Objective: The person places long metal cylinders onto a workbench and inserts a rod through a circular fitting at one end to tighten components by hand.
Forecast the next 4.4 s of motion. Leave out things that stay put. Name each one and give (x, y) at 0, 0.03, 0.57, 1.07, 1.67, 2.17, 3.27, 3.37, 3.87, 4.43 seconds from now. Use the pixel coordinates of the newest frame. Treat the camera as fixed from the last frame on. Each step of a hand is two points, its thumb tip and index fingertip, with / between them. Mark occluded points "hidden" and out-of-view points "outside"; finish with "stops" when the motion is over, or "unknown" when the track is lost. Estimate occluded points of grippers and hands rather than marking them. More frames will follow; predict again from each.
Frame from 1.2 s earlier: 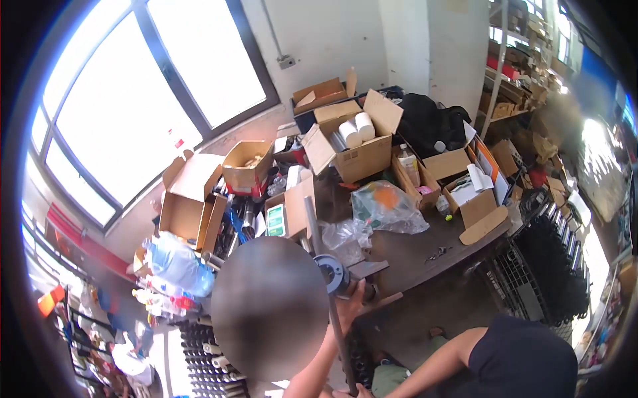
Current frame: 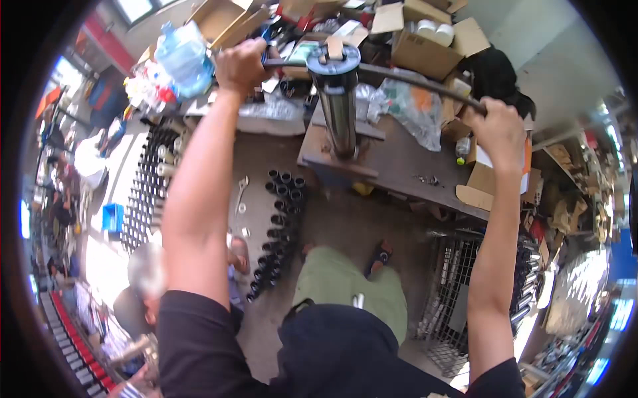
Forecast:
steel cylinder with black end fittings: (339, 111) (339, 111) (339, 111) (339, 111) (388, 88) (383, 92) (367, 133) (364, 135) (366, 146) (343, 150)
long dark metal rod: (374, 71) (385, 70) (387, 70) (387, 29) (448, 184) (429, 161) (430, 161) (428, 165) (437, 183) (499, 141)
left hand: (279, 50)/(266, 56) (286, 42)/(271, 46) (307, 52)/(293, 49) (346, 78)/(348, 84) (354, 107)/(411, 107) (348, 94)/(404, 107) (343, 118)/(389, 129) (344, 119)/(388, 132) (344, 128)/(384, 140) (332, 131)/(351, 131)
right hand: (471, 89)/(480, 92) (479, 105)/(489, 109) (495, 124)/(501, 123) (486, 129)/(492, 140) (416, 245)/(415, 259) (401, 216)/(402, 226) (400, 219)/(397, 227) (400, 224)/(396, 231) (409, 236)/(408, 249) (442, 241)/(446, 256)

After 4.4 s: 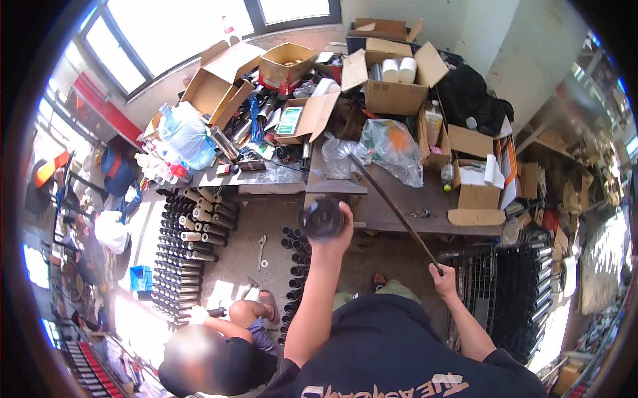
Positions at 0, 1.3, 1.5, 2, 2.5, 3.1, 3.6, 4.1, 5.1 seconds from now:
steel cylinder with black end fittings: (322, 218) (317, 168) (320, 167) (352, 191) (364, 168) (333, 209) (314, 206) (317, 207) (318, 220)
long dark metal rod: (397, 211) (389, 148) (389, 152) (409, 187) (401, 201) (387, 218) stops
left hand: (310, 204)/(325, 200) (310, 173)/(318, 164) (306, 168)/(313, 160) (342, 203)/(361, 184) (363, 204)/(388, 179) (309, 206)/(340, 178) (299, 200)/(336, 204) (288, 214)/(321, 183) (294, 223)/(335, 215)
right hand: (431, 265)/(439, 276) (467, 138)/(470, 146) (465, 143)/(470, 151) (430, 230)/(434, 246) (399, 239)/(397, 248) (412, 267)/(412, 273) (408, 275)/(412, 279) (403, 274)/(408, 276) (408, 274)/(410, 281)

